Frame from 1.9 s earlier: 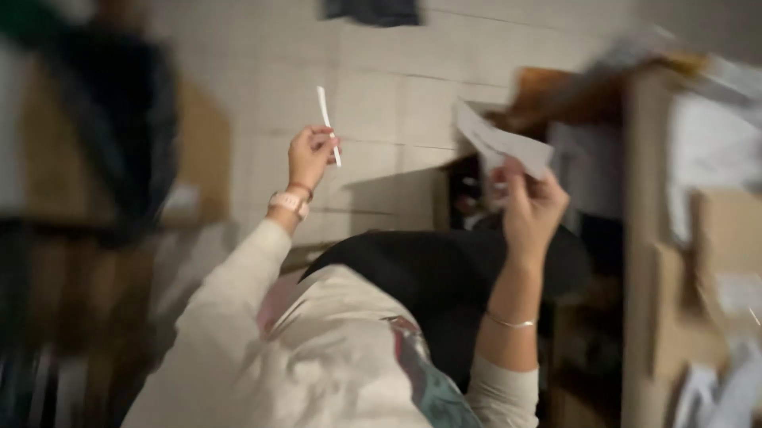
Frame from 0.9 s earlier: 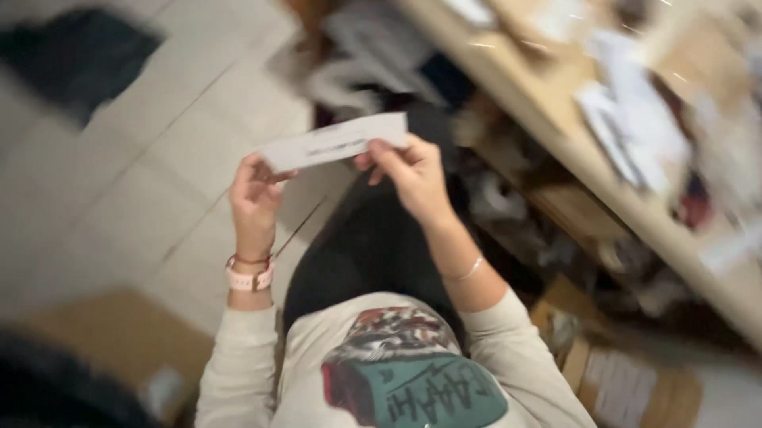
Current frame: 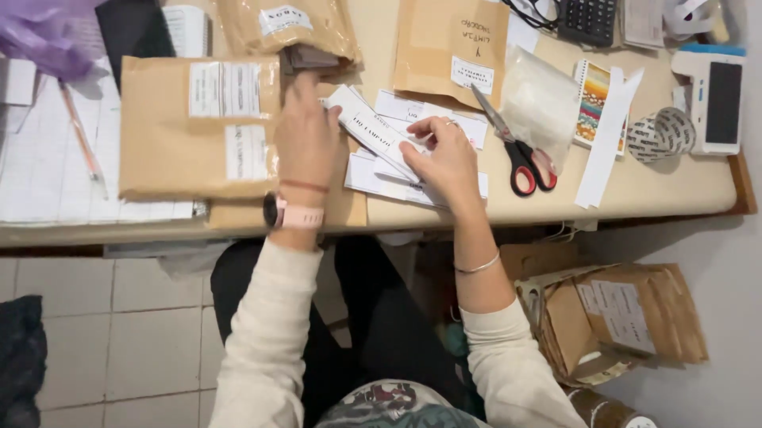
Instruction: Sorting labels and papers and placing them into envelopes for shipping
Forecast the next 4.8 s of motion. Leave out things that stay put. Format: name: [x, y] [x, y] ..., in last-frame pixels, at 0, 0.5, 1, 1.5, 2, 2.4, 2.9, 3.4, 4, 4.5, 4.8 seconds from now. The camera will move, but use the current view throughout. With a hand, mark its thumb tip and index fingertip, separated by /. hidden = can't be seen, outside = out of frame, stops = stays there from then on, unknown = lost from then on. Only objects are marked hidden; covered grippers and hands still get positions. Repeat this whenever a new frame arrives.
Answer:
stack of LIQ. LAMPAZO labels: [375, 133] [374, 133] [398, 131] [404, 142] [412, 130] [379, 128] [355, 118] [404, 151] [343, 113] stops
long white paper strip: [601, 137] [601, 137] [601, 137] [601, 137] [601, 137] [601, 137] [610, 126] [455, 187] [617, 105] [629, 126] [629, 126]
clear plastic bag: [538, 101] [538, 101] [538, 101] [538, 101] [538, 101] [538, 101] [538, 101] [538, 101] [538, 101] [532, 83] [535, 87]
left hand: [337, 110]/[319, 85] [362, 127]/[322, 90] [381, 141]/[377, 104] [375, 142]/[382, 108] [376, 131]/[376, 109] [395, 121]/[410, 116] [380, 110]/[385, 114] [422, 156]/[429, 161] [360, 117]/[367, 114] stops
right hand: [406, 147]/[410, 137] [379, 157]/[390, 122] [416, 141]/[414, 126] [422, 155]/[440, 109] [437, 137]/[437, 121] [454, 163]/[458, 148] [583, 146]/[609, 134] [451, 179]/[450, 161] [619, 98]/[656, 85] [537, 63]/[548, 61] [560, 77]/[555, 63]

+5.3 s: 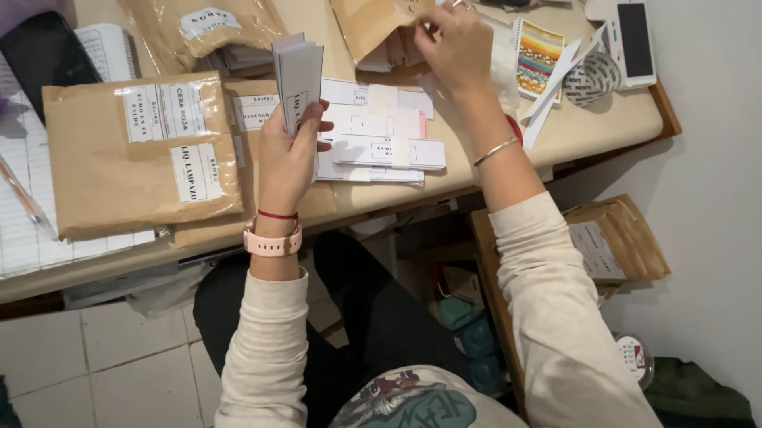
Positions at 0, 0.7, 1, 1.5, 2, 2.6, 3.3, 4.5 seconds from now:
stack of LIQ. LAMPAZO labels: [300, 105] [305, 111] [301, 111] [300, 111] [297, 111] [294, 112] [327, 117] [366, 120]
small brown envelope with handwriting: [379, 24] [371, 29] [356, 24] stops
short white paper band: hidden hidden hidden hidden hidden [411, 62] [335, 122] [364, 121]
left hand: [316, 106]/[320, 103] [317, 103]/[330, 108] [316, 102]/[329, 108] [314, 103]/[325, 106] [312, 105]/[315, 110] [300, 102]/[310, 101] [332, 113]/[332, 106] [339, 108]/[343, 111]
right hand: [420, 26]/[417, 24] [425, 54]/[433, 57] [430, 48]/[434, 49] [417, 57]/[435, 56] [422, 56]/[428, 47] [410, 48]/[429, 27] [364, 125]/[358, 113] [362, 136]/[378, 128]

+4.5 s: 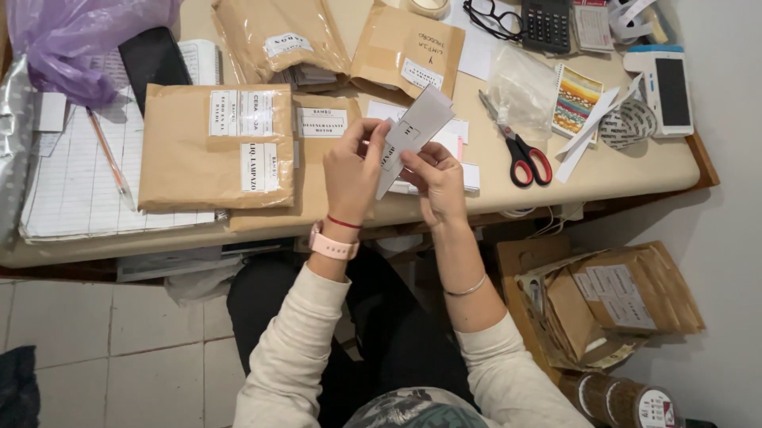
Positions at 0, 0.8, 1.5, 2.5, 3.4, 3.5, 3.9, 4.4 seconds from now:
stack of LIQ. LAMPAZO labels: [407, 138] [415, 145] [414, 157] [405, 143] [406, 143] [406, 144] [412, 135] [421, 137]
short white paper band: [405, 139] [408, 130] [402, 136] [392, 131] [386, 134] [385, 136] hidden hidden
left hand: [385, 125]/[388, 128] [399, 141]/[395, 141] [400, 152]/[399, 138] [393, 138]/[386, 135] [397, 136]/[383, 133] [398, 140]/[383, 135] [392, 134]/[390, 130] [399, 137]/[403, 134]
right hand: [401, 153]/[416, 147] [413, 153]/[420, 144] [425, 168]/[423, 157] [404, 157]/[409, 150] [401, 142]/[423, 132] [403, 141]/[419, 134] [402, 140]/[417, 132] [410, 137]/[422, 133]

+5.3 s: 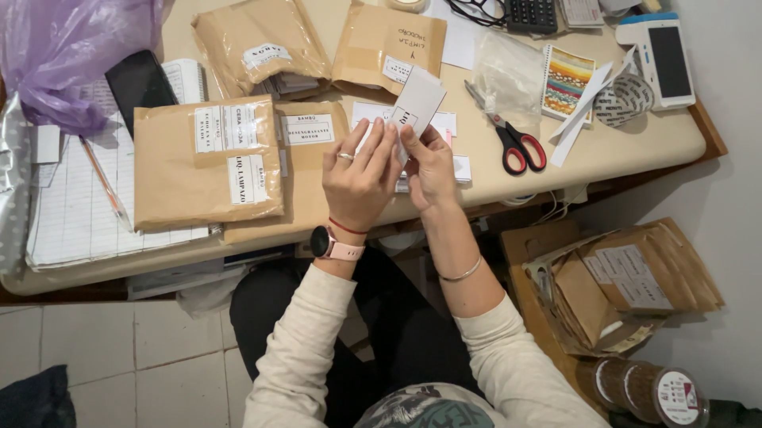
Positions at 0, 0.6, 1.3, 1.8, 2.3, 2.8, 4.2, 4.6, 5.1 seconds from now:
stack of LIQ. LAMPAZO labels: [408, 121] [398, 143] [310, 103] [317, 91] [378, 125] [396, 167] [396, 164] [394, 162] [382, 157]
roll of masking tape: [406, 2] [406, 2] outside outside [379, 85] [371, 120] [347, 121] [340, 114] [323, 119]
left hand: [394, 144]/[396, 126] [389, 146]/[387, 138] [302, 113]/[298, 113] [315, 102]/[313, 102] [359, 133]/[355, 127] [393, 167]/[388, 158] [385, 163]/[379, 156] [380, 158]/[374, 152] [371, 137]/[369, 137]
right hand: [402, 128]/[405, 121] [382, 144]/[398, 135] [420, 11]/outside outside [395, 117]/[384, 86] [385, 112]/[381, 106] [369, 133]/[376, 115] [351, 125]/[366, 122] [344, 103]/[365, 106]

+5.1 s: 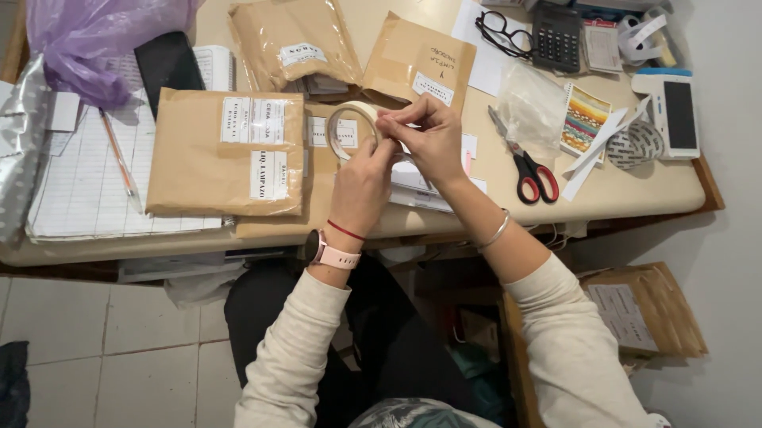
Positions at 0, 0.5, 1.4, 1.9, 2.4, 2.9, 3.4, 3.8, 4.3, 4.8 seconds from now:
stack of LIQ. LAMPAZO labels: [407, 176] [419, 181] [365, 122] [375, 125] [379, 127] [384, 127] [371, 125] [376, 132] [455, 122] [439, 196]
roll of masking tape: [354, 131] [371, 134] [419, 89] stops
piece of masking tape: hidden [422, 87] [428, 111] [385, 137] [375, 135] hidden hidden hidden hidden hidden
left hand: [399, 155]/[398, 154] [412, 168]/[410, 165] [356, 121]/[348, 117] [368, 132]/[359, 123] [373, 133]/[364, 123] [376, 136]/[368, 123] [364, 128]/[356, 122] [363, 134]/[356, 127] [333, 134]/[326, 98] [362, 150]/[369, 126]
right hand: [379, 118]/[398, 124] [419, 84]/[439, 97] [435, 110]/[439, 109] [394, 132]/[399, 131] [379, 134]/[393, 134] [380, 127]/[392, 127] [369, 125]/[381, 126] [387, 116]/[393, 112] [467, 115]/[457, 120] [427, 207]/[446, 175]

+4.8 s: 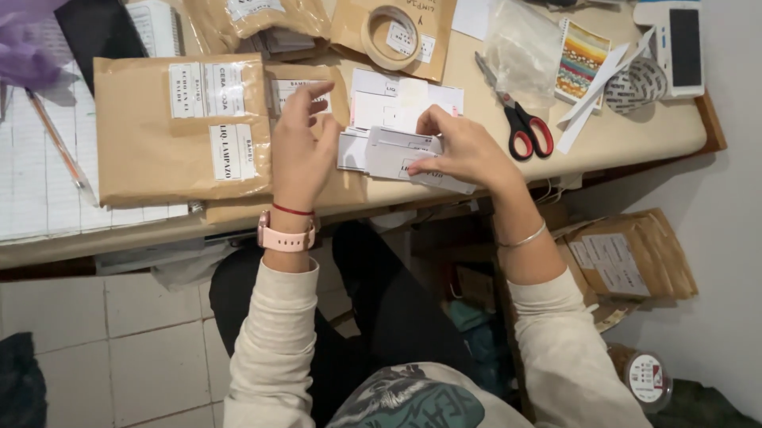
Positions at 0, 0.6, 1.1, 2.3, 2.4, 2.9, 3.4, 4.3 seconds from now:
stack of LIQ. LAMPAZO labels: [419, 162] [414, 172] [450, 110] [407, 164] [408, 162] [418, 156] [427, 152] [423, 125]
banded bundle of white labels: [402, 139] [402, 153] [450, 101] [407, 159] [408, 157] [419, 148] [413, 138] [425, 112]
banded bundle of white labels: [356, 152] [376, 153] [452, 96] [407, 155] [408, 154] [420, 144] [413, 132] [426, 108]
bundle of CERA ROJA labels: hidden hidden [408, 155] [401, 148] [407, 149] [418, 139] [411, 126] [426, 102]
wide taped bundle of white labels: [407, 99] [407, 99] [407, 99] [407, 99] [407, 99] [415, 103] [412, 116] [427, 99]
left hand: [327, 116]/[333, 88] [386, 185]/[363, 136] [382, 176]/[366, 121] [395, 158]/[408, 139] [383, 156]/[403, 144] [377, 120]/[372, 90] [374, 125]/[382, 111] [378, 102]/[364, 72]
right hand: [406, 175]/[425, 137] [402, 170]/[401, 143] [442, 120]/[457, 87] [420, 161]/[413, 148] [410, 171]/[413, 116] [426, 168]/[429, 152] [421, 177]/[422, 108] [439, 143]/[473, 77]

